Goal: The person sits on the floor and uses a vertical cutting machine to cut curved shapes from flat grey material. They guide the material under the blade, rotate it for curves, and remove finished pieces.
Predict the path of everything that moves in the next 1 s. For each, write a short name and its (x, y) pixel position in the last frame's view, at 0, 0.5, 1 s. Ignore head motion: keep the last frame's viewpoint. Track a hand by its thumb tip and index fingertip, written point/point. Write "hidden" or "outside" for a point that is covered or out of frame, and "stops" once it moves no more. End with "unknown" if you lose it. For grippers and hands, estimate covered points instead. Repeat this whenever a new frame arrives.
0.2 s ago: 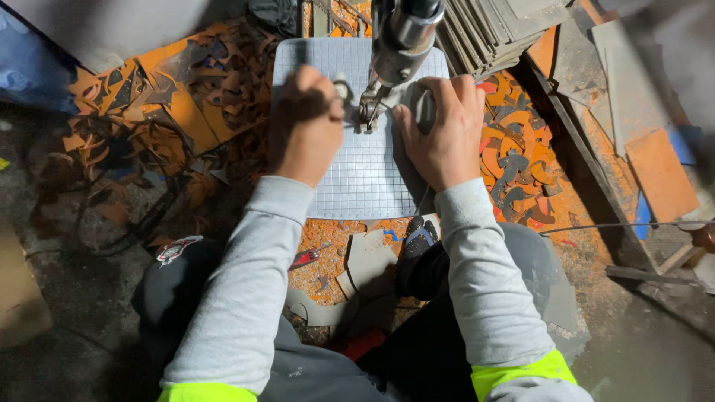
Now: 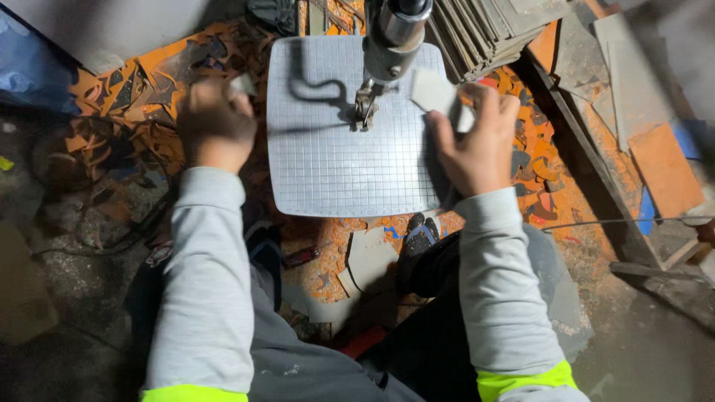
larger grey sheet with curved cutout: (442, 103) (428, 252) hidden
left hand: (244, 102)/(237, 103) (271, 157)/(267, 159) (338, 179)/(333, 178)
right hand: (433, 117)/(465, 95) (398, 240)/(393, 228) (378, 258)/(376, 243)

